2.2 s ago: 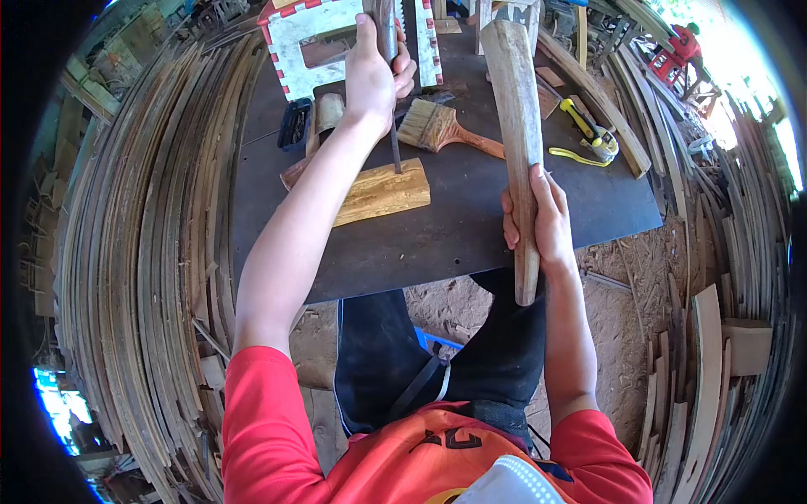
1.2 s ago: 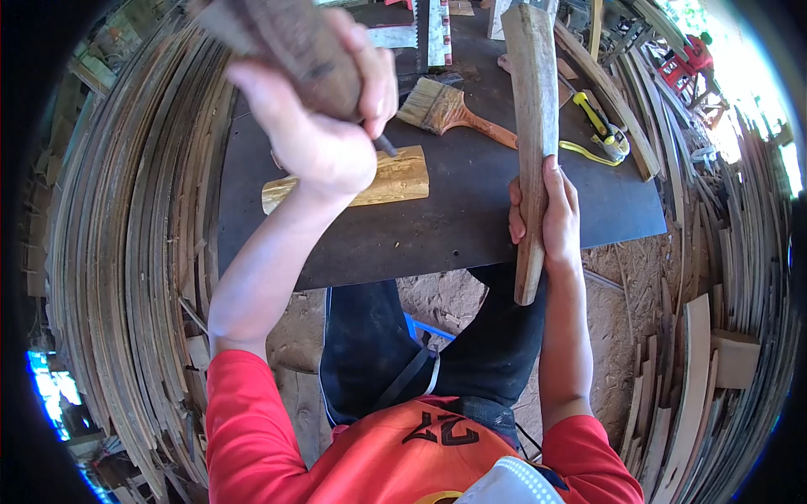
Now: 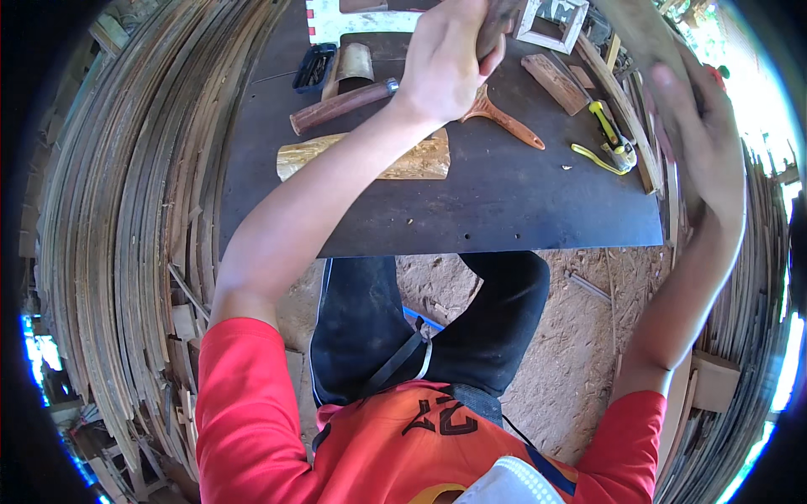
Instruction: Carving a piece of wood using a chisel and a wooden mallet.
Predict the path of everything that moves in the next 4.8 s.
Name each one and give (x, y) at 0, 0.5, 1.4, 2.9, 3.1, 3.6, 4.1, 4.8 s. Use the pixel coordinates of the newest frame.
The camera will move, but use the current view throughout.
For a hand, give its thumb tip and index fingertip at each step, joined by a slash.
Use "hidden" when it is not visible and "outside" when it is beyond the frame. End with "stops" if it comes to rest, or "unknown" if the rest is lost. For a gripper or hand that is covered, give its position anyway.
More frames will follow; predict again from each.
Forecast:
wooden-handled chisel: (487, 40) (444, 29) (399, 59) (375, 56) (363, 62) (421, 42) (505, 32) (486, 33)
long wooden club mallet: (662, 69) (591, 90) (538, 145) (534, 135) (534, 137) (532, 139) (728, 94) (743, 87)
left hand: outside/(500, 30) outside/(468, 17) outside outside outside/(347, 3) outside/(442, 15) outside/(508, 40) outside/(498, 35)
right hand: (677, 60)/(673, 57) (605, 115)/(582, 120) (550, 155)/(522, 169) (547, 158)/(521, 171) (547, 159)/(521, 172) (546, 159)/(522, 171) (714, 92)/(696, 86) (720, 81)/(709, 70)

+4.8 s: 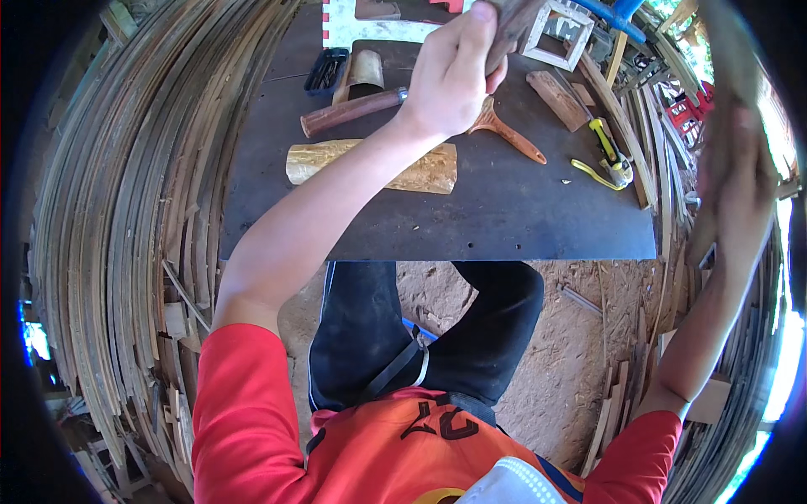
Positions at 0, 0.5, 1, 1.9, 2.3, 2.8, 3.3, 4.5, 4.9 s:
wooden-handled chisel: (497, 53) (496, 38) (331, 80) (391, 60) (464, 49) (515, 46) (444, 53) (379, 72) (414, 59)
long wooden club mallet: (734, 107) (649, 82) (548, 155) (506, 160) (604, 114) (708, 110) (600, 132) (552, 159) (550, 153)
left hand: (472, 8)/(507, 55) (460, 19)/(498, 68) (243, 45)/(320, 36) (309, 2)/(405, 27) outside/(474, 51) (486, 11)/(508, 57) outside/(468, 46) (277, 10)/(387, 38) outside/(432, 40)
right hand: (711, 102)/(702, 91) (677, 137)/(672, 110) (558, 189)/(525, 194) (519, 200)/(503, 174) (613, 180)/(593, 162) (710, 121)/(673, 105) (616, 143)/(614, 121) (562, 187)/(539, 179) (564, 180)/(544, 174)

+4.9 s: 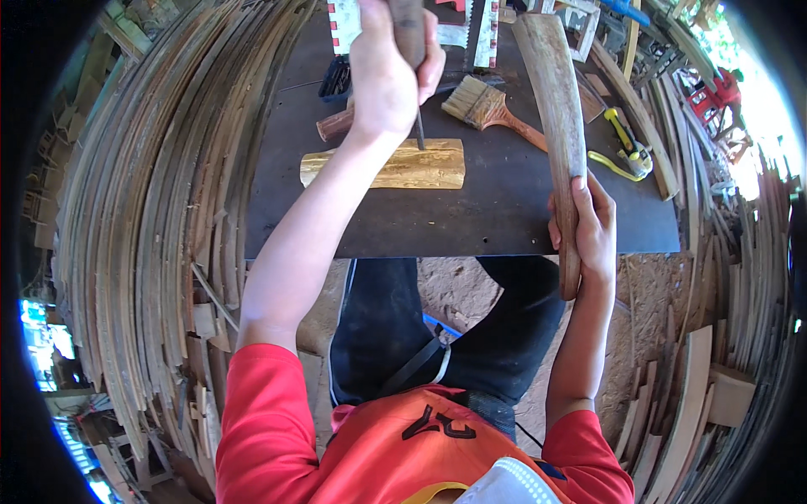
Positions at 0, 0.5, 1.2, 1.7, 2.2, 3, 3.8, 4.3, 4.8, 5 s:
wooden-handled chisel: (412, 60) (412, 55) (440, 45) (436, 49) (346, 96) (396, 81) (486, 7) (436, 20) (329, 124) (316, 119)
long wooden club mallet: (564, 145) (606, 38) (603, 10) (618, 89) (540, 149) (546, 153) (730, 68) (633, 113) (555, 162) (554, 160)
left hand: outside/(429, 40) outside/(426, 35) outside/(474, 45) (372, 13)/(454, 56) outside/(314, 41) outside/(382, 10) (530, 15)/(519, 11) (484, 8)/(472, 31) (262, 42)/(277, 103) (246, 47)/(258, 85)
right hand: (579, 171)/(559, 167) (631, 25)/(630, 6) (634, 48)/(639, 15) (629, 134)/(623, 98) (535, 192)/(527, 183) (543, 182)/(533, 181) (695, 82)/(720, 54) (588, 169)/(603, 158) (529, 186)/(531, 167) (529, 191)/(532, 170)

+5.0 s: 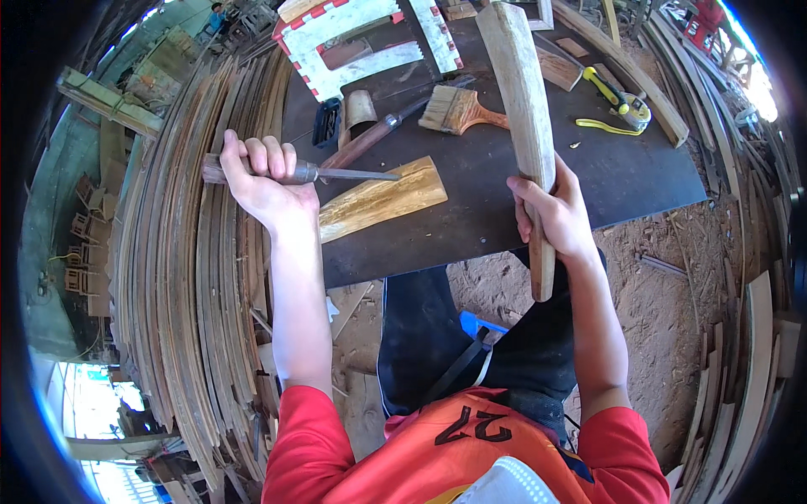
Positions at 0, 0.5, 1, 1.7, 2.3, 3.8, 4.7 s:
wooden-handled chisel: (300, 173) (292, 172) (311, 165) (311, 100) (340, 58) (292, 185) (297, 164)
long wooden club mallet: (532, 141) (531, 141) (531, 142) (531, 138) outside (532, 133) (534, 135)
left hand: (226, 134)/(245, 161) (223, 129)/(237, 153) (265, 89)/(282, 118) (327, 44)/(332, 70) (363, 30)/(357, 37) (242, 168)/(250, 162) (239, 117)/(244, 130)
right hand: (513, 180)/(516, 158) (513, 180)/(520, 170) (514, 178)/(522, 173) (515, 180)/(524, 173) (546, 32)/outside (523, 167)/(527, 157) (522, 171)/(525, 156)

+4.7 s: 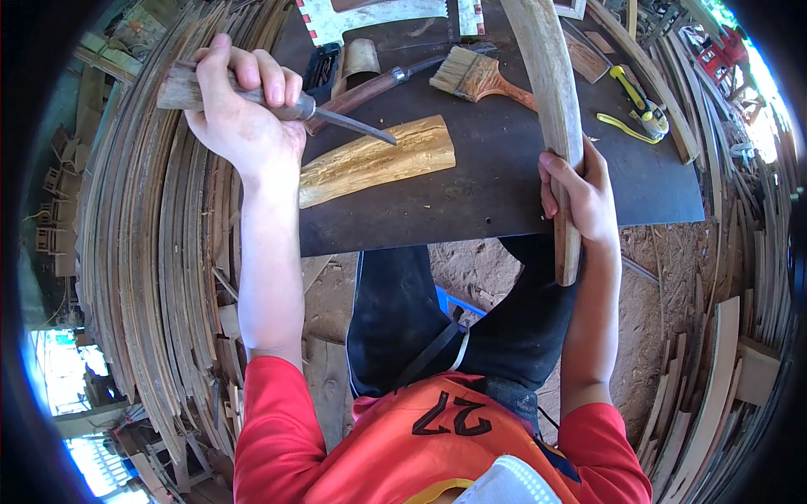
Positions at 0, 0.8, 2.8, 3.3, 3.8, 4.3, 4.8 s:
wooden-handled chisel: (288, 105) (287, 107) outside (335, 107) (371, 115) outside outside
long wooden club mallet: (560, 120) (560, 132) outside (609, 74) (692, 37) (731, 49) hidden
left hand: (224, 39)/(228, 56) (208, 48)/(225, 82) outside outside/(248, 4) outside outside outside
right hand: (542, 154)/(544, 139) (542, 156)/(542, 134) outside (635, 164)/(645, 98) (704, 118)/(704, 86) unknown

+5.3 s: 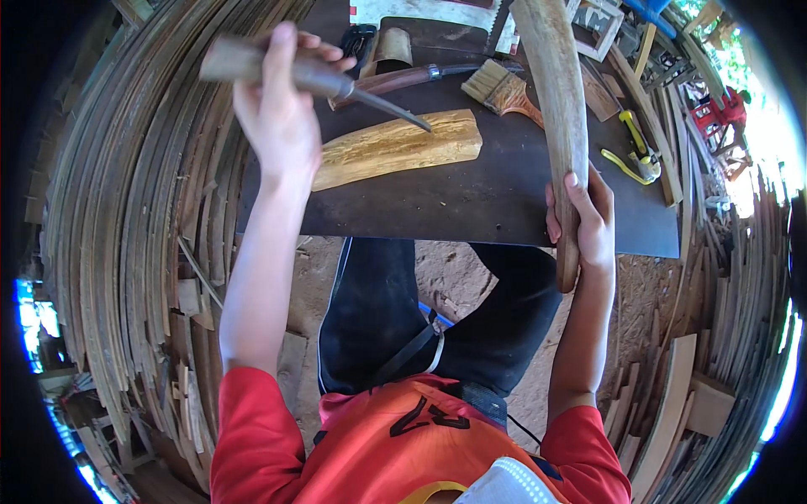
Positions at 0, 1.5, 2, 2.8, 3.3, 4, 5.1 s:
wooden-handled chisel: (322, 81) (315, 86) (384, 54) (413, 90) (440, 10) outside (395, 12)
long wooden club mallet: (565, 126) (566, 151) (565, 155) (558, 153) (623, 132) (714, 108) (600, 123)
yellowish split wood piece: (393, 147) (423, 148) (423, 148) (428, 146) (411, 151) stops
left hand: (278, 32)/(292, 32) (271, 13)/(243, 25) outside/(366, 2) (475, 74)/(456, 48) (502, 12)/(478, 21) outside outside
right hand: (570, 170)/(555, 160) (563, 172)/(551, 166) (562, 173)/(550, 166) (555, 177)/(546, 154) (599, 191)/(647, 130) (677, 153)/(721, 73) (592, 182)/(607, 146)

